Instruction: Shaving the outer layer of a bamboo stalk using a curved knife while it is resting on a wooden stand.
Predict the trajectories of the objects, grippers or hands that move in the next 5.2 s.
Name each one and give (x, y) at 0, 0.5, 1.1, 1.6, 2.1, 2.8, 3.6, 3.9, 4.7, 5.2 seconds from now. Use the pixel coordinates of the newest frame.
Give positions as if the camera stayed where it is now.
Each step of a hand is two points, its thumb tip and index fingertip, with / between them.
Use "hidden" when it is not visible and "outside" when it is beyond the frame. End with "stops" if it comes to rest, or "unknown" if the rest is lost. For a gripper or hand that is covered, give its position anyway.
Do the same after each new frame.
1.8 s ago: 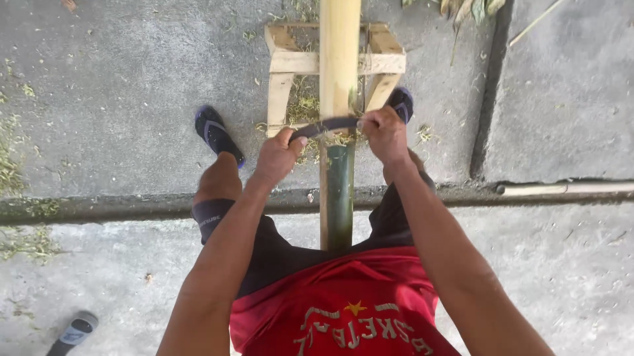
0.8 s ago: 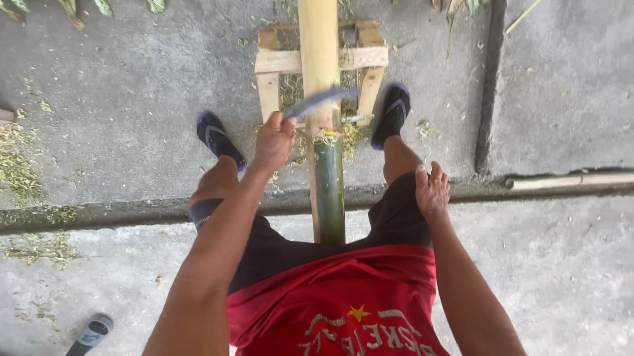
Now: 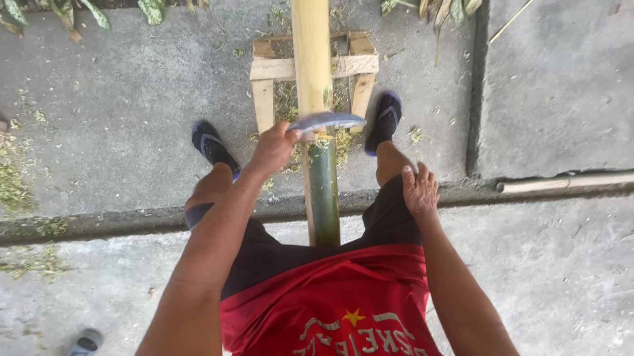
curved knife: (319, 120) (310, 88) (321, 127) (316, 116) (306, 95) (308, 117) (325, 122) (313, 91) (323, 125) (324, 122)
left hand: (299, 133)/(296, 135) (295, 121)/(292, 124) (301, 135)/(298, 139) (301, 130)/(296, 134) (292, 121)/(291, 125) (285, 120)/(285, 124) (302, 136)/(304, 138) (293, 108)/(287, 112) (303, 133)/(299, 132) (304, 133)/(302, 128)

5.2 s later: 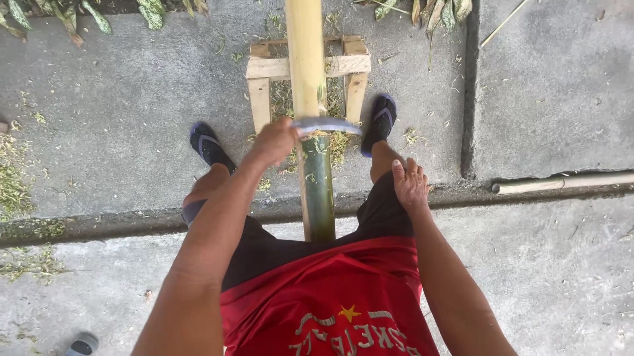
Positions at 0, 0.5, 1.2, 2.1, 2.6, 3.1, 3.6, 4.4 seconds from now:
curved knife: (319, 124) (308, 129) (322, 125) (306, 112) (319, 120) (316, 119) (303, 102) (317, 124)
left hand: (299, 133)/(298, 130) (288, 145)/(289, 145) (293, 122)/(289, 121) (283, 119)/(284, 118) (296, 118)/(306, 113) (299, 135)/(302, 135) (290, 125)/(287, 130) (298, 136)/(299, 132)

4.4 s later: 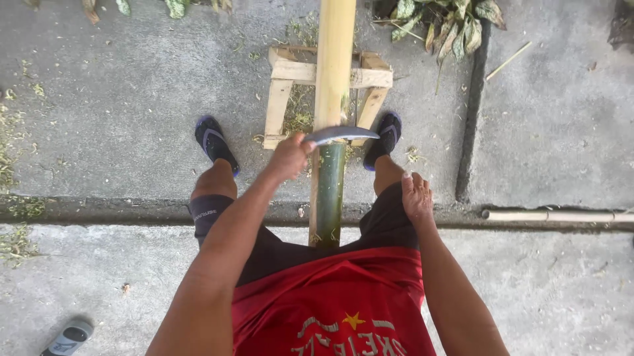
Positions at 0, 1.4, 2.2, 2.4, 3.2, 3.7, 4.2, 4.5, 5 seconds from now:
curved knife: (333, 133) (327, 137) (239, 155) (239, 155) (258, 175) (253, 157) (258, 149) (264, 150) (267, 157)
partly shaved bamboo stalk: (331, 122) (331, 122) (331, 122) (335, 126) (341, 126) (336, 118) (335, 105) (335, 99) (336, 116)
left hand: (313, 143)/(313, 140) (301, 139)/(300, 138) (238, 186)/(240, 191) (239, 185)/(239, 190) (256, 199)/(253, 203) (251, 187)/(251, 190) (256, 175)/(255, 180) (261, 174)/(263, 177) (262, 186)/(262, 190)
right hand: (404, 173)/(411, 172) (407, 171)/(412, 170) (293, 232)/(291, 224) (310, 222)/(314, 225) (328, 227)/(346, 208) (326, 188)/(345, 172) (325, 173)/(325, 152) (323, 166)/(327, 146) (318, 173)/(342, 155)

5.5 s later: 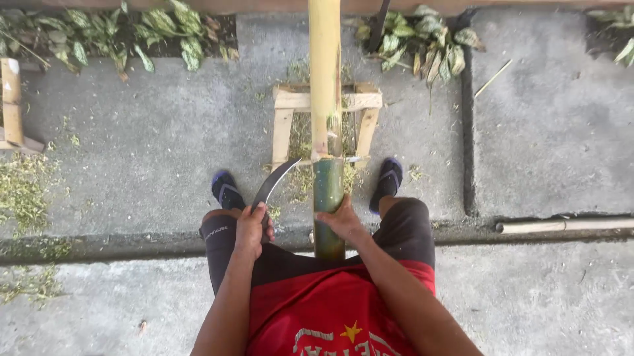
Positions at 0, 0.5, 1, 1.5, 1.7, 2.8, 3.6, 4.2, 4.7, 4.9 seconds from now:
curved knife: (269, 182) (272, 187) (272, 191) (276, 188) (278, 186) (258, 167) (265, 163) (311, 102) stops
partly shaved bamboo stalk: (327, 134) (328, 138) (327, 141) (330, 135) (326, 132) (319, 124) stops
left hand: (263, 203)/(266, 209) (268, 209)/(268, 212) (267, 214)/(266, 220) (270, 211)/(270, 217) (271, 210)/(269, 216) (252, 188)/(253, 195) (257, 185)/(259, 193) (299, 116)/(296, 124) (299, 107)/(292, 114) (298, 104)/(289, 110)
right hand: (314, 214)/(349, 191) (316, 238)/(350, 215) (317, 242)/(348, 221) (317, 242)/(349, 223) (315, 241)/(347, 222) (346, 100)/(348, 98) (345, 94)/(341, 96) (335, 96)/(333, 83) (333, 100)/(335, 96) (334, 100)/(336, 95)

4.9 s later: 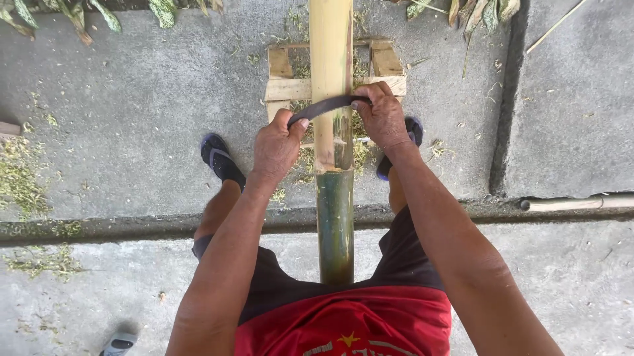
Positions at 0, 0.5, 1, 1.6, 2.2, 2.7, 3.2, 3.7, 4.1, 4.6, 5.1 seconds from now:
curved knife: (321, 107) (319, 108) (321, 117) (319, 165) (322, 112) (321, 161) (326, 102) (324, 116) (325, 149) (326, 107) (326, 152)
left hand: (305, 120)/(294, 125) (302, 127)/(297, 130) (304, 136)/(294, 136) (302, 183)/(296, 183) (306, 124)/(296, 127) (304, 173)/(296, 176) (310, 116)/(299, 122) (306, 127)/(297, 135) (309, 160)/(300, 159) (311, 119)/(303, 123) (313, 161)/(305, 166)
right hand: (354, 105)/(356, 98) (351, 102)/(354, 98) (354, 109)/(354, 107) (354, 154)/(353, 154) (358, 106)/(359, 103) (356, 156)/(357, 152) (358, 94)/(359, 92) (357, 108)/(358, 110) (360, 145)/(364, 140) (355, 102)/(360, 94) (359, 146)/(364, 143)

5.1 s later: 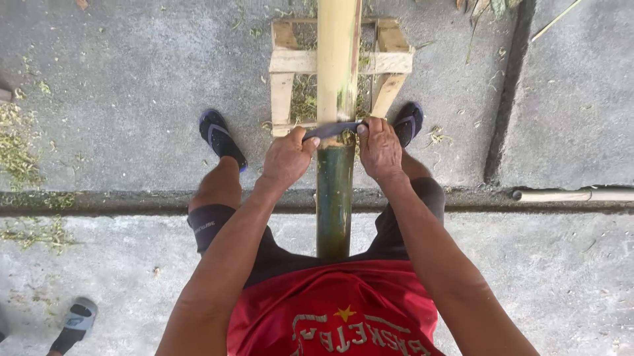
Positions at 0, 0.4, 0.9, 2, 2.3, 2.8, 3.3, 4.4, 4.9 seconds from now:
curved knife: (329, 130) (331, 90) (329, 127) (326, 132) (329, 81) (329, 78) (327, 86) (324, 126) (323, 77)
left hand: (316, 138)/(307, 144) (315, 100)/(310, 107) (316, 133)/(308, 130) (315, 138)/(307, 140) (315, 88)/(308, 95) (315, 85)/(306, 89) (312, 95)/(306, 101) (308, 134)/(301, 142) (309, 88)/(304, 96)
right hand: (362, 125)/(367, 122) (364, 80)/(368, 81) (366, 120)/(369, 122) (362, 131)/(367, 132) (365, 73)/(368, 76) (365, 71)/(369, 73) (363, 79)/(368, 86) (360, 121)/(365, 129) (360, 69)/(367, 77)

